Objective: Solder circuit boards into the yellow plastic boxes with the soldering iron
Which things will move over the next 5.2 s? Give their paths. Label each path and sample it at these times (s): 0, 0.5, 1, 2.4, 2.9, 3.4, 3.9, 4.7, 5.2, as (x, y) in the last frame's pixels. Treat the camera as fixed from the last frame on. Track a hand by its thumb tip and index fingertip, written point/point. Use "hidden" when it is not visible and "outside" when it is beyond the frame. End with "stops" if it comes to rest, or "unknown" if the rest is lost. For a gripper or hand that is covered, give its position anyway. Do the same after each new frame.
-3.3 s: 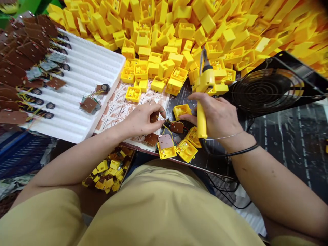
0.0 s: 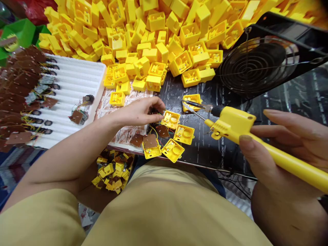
yellow soldering iron: (249, 137) (243, 137) (230, 149) hidden hidden hidden (208, 91) (219, 128) (226, 126)
yellow plastic box: (171, 120) (171, 120) (171, 120) (173, 120) (115, 167) hidden hidden hidden hidden
yellow plastic box: (192, 103) (192, 103) (192, 103) (192, 103) (192, 103) (192, 103) (194, 107) (197, 135) (202, 132)
yellow plastic box: hidden hidden hidden hidden hidden hidden (168, 115) (166, 104) (166, 104)
yellow plastic box: hidden hidden hidden hidden hidden hidden (170, 134) (171, 129) (176, 144)
left hand: (165, 117)/(165, 113) (165, 116)/(165, 116) (165, 115)/(164, 115) (177, 132)/(180, 109) (111, 179)/(116, 172) (133, 96)/(127, 83) (158, 141)/(173, 134) (172, 122)/(168, 121) (181, 137)/(190, 137)
right hand: (227, 139)/(266, 113) (230, 138)/(255, 119) (213, 149)/(224, 145) unknown

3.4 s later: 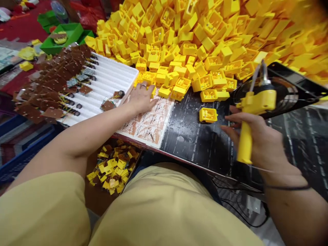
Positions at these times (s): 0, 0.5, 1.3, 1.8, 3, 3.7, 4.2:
yellow soldering iron: hidden (227, 106) (234, 136) (240, 135) (212, 133) (220, 132) (214, 128)
yellow plastic box: (208, 115) (210, 118) (210, 141) (215, 139) (204, 146) (208, 145) (204, 144)
yellow plastic box: hidden (187, 119) (186, 110) stops
yellow plastic box: hidden (182, 137) (179, 135) (182, 147) (195, 142) stops
wired brown circuit boards: (108, 105) (108, 105) (108, 105) (108, 105) (108, 105) (128, 90) (147, 113)
left hand: (156, 98)/(153, 87) (176, 139)/(191, 136) (191, 125)/(185, 125) (200, 138)/(206, 141) (171, 128)/(170, 114) (135, 78)/(138, 89) (156, 87)/(153, 94)

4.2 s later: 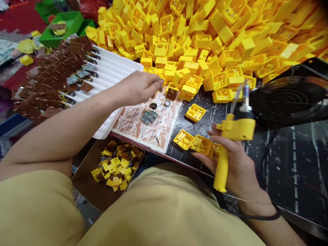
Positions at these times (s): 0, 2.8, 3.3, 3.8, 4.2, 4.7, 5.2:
yellow soldering iron: (232, 137) hidden (250, 193) (253, 190) (255, 187) (237, 186) hidden
yellow plastic box: (216, 152) (234, 157) stops
left hand: (164, 87)/(159, 94) (182, 139)/(178, 141) stops

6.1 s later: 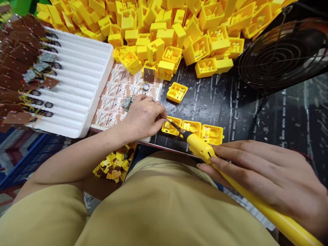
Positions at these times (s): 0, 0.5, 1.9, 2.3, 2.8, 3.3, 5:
yellow soldering iron: hidden hidden (237, 119) (223, 119) (255, 135) hidden (243, 152)
wired brown circuit boards: (130, 103) (129, 102) (151, 121) (135, 106) (128, 101) (131, 104) (131, 105)
left hand: (163, 118)/(161, 120) (162, 117)/(161, 120) (162, 113)/(161, 115) (147, 78)/(145, 73) (167, 117)/(162, 114) (160, 122)/(160, 123) (163, 120)/(161, 122)

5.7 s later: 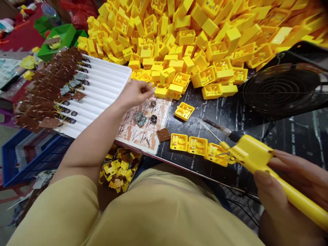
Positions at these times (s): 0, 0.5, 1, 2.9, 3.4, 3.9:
yellow soldering iron: (251, 161) (253, 149) (255, 162) hidden (251, 200) (268, 202)
wired brown circuit boards: (143, 119) (148, 121) (149, 123) (146, 119) stops
left hand: (154, 95)/(150, 96) (222, 145)/(201, 153) (211, 152)/(217, 143) (187, 142)/(181, 142) stops

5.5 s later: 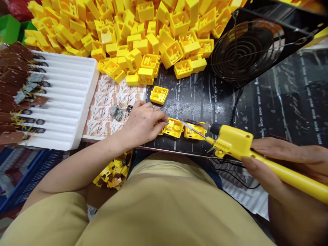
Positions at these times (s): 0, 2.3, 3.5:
yellow soldering iron: (246, 152) (222, 124) (201, 94)
wired brown circuit boards: (118, 112) (132, 122) (141, 111)
left hand: (165, 122)/(163, 124) (128, 99)/(131, 98) (137, 89)/(135, 94)
right hand: (234, 155)/(256, 148) (194, 145)/(201, 120) (166, 117)/(183, 96)

